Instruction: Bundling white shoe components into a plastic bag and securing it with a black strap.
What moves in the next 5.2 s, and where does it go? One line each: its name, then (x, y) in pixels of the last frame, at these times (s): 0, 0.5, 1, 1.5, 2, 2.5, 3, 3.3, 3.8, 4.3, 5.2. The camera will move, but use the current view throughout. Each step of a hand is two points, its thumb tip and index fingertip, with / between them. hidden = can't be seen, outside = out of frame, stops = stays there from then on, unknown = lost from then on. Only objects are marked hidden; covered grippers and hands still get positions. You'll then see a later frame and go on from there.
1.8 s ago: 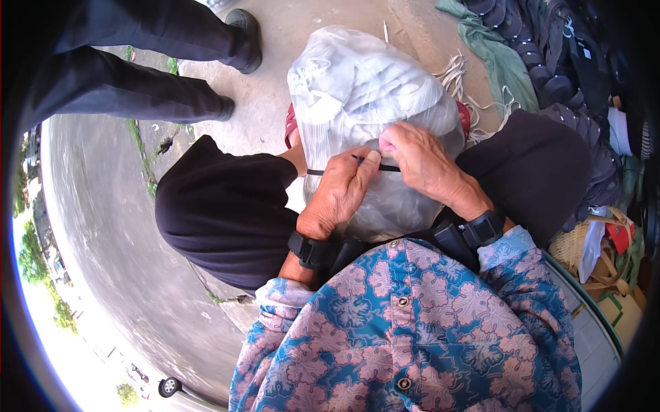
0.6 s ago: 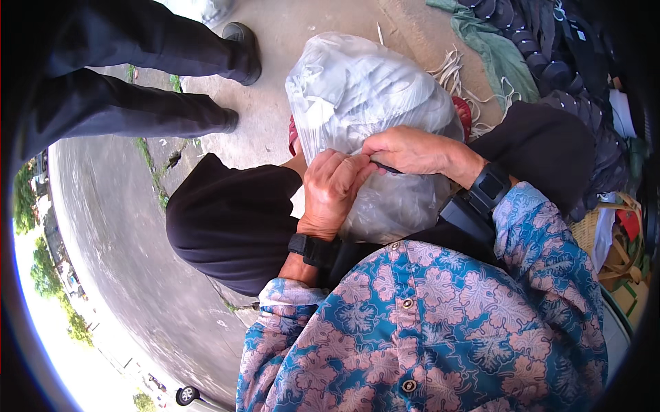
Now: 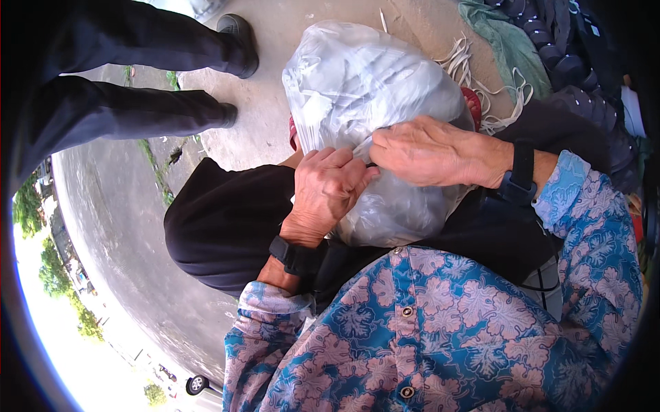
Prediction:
plastic bag of white shoe components: (375, 126) (368, 123) (372, 108) (370, 93) (370, 102) (370, 112) (365, 126) (376, 117) (374, 109) (373, 122) (376, 125)
black strap: (369, 165) (352, 177) (347, 180) (361, 168) (368, 176) (367, 171) (360, 168) (361, 168) (353, 181) (368, 178) (362, 162)
left hand: (373, 174)/(352, 178) (348, 179)/(339, 187) (345, 183)/(335, 191) (353, 175)/(362, 176) (368, 173)/(367, 178) (377, 183)/(368, 174) (369, 174)/(359, 171) (367, 173)/(362, 170) (354, 171)/(353, 176) (368, 177)/(359, 174) (354, 167)/(355, 159)
right hand: (394, 163)/(395, 155) (358, 167)/(366, 175) (360, 186)/(367, 186) (378, 175)/(382, 171) (387, 178)/(386, 174) (380, 176)/(379, 170) (366, 151)/(360, 142) (373, 163)/(375, 162) (366, 179)/(374, 178) (378, 175)/(375, 168) (369, 165)/(371, 160)

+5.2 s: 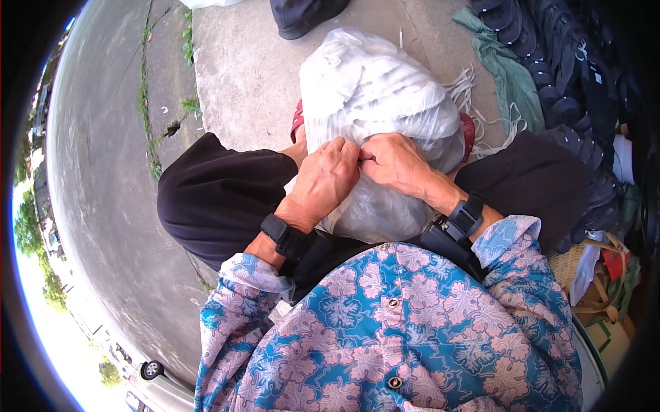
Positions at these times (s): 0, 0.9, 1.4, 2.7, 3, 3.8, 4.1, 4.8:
black strap: (360, 161) (361, 156) (361, 155) (346, 155) (346, 153) (345, 149) (342, 146) (338, 147)
left hand: (352, 163)/(355, 156) (355, 156)/(354, 150) (352, 155)/(355, 147) (343, 154)/(345, 148) (340, 152)/(345, 146) (336, 148)/(343, 140) (337, 146)/(335, 142) (335, 149)/(336, 147)
right hand: (366, 164)/(368, 161) (366, 158)/(365, 155) (366, 157)/(365, 155) (357, 158)/(356, 154) (358, 155)/(357, 155) (349, 145)/(341, 141) (351, 152)/(350, 145) (350, 145)/(352, 145)

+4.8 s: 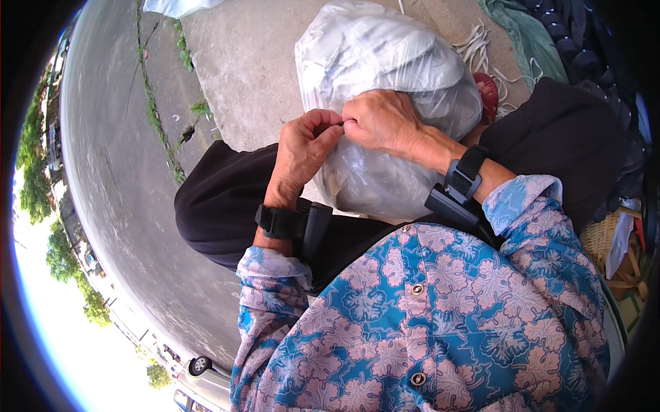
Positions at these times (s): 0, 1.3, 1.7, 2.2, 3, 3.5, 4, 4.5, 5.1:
left hand: (339, 127)/(341, 126) (341, 127)/(344, 123) (334, 124)/(341, 120) (342, 132)/(345, 130) (349, 141)/(343, 123) (343, 136)/(338, 125) (339, 136)/(337, 126) (335, 131)/(331, 126) (337, 137)/(333, 136)

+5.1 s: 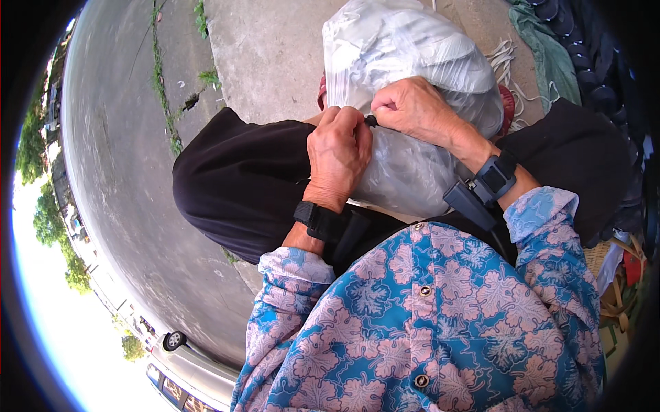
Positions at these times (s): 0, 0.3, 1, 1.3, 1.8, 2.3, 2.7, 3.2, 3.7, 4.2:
plastic bag of white shoe components: (409, 101) (409, 101) (406, 101) (408, 103) (409, 104) (406, 104) (407, 108) (410, 100) (418, 87) (436, 68)
black strap: (371, 121) (370, 121) (371, 125) (369, 126) (373, 121) (368, 123) (371, 124) (376, 122) (370, 125) outside
left hand: (360, 125)/(357, 123) (359, 125)/(358, 121) (360, 134)/(358, 133) (355, 132)/(355, 128) (369, 131)/(359, 128) (367, 134)/(359, 130) (363, 134)/(358, 131) (361, 129)/(351, 128) (336, 104)/(339, 120) (381, 98)/(384, 85)
right hand: (383, 112)/(379, 112) (379, 116)/(379, 112) (386, 113)/(390, 117) (381, 113)/(385, 111) (381, 109)/(385, 110) (380, 113)/(385, 112) (385, 122)/(392, 121) (387, 116)/(394, 117) (384, 138)/(383, 126) outside

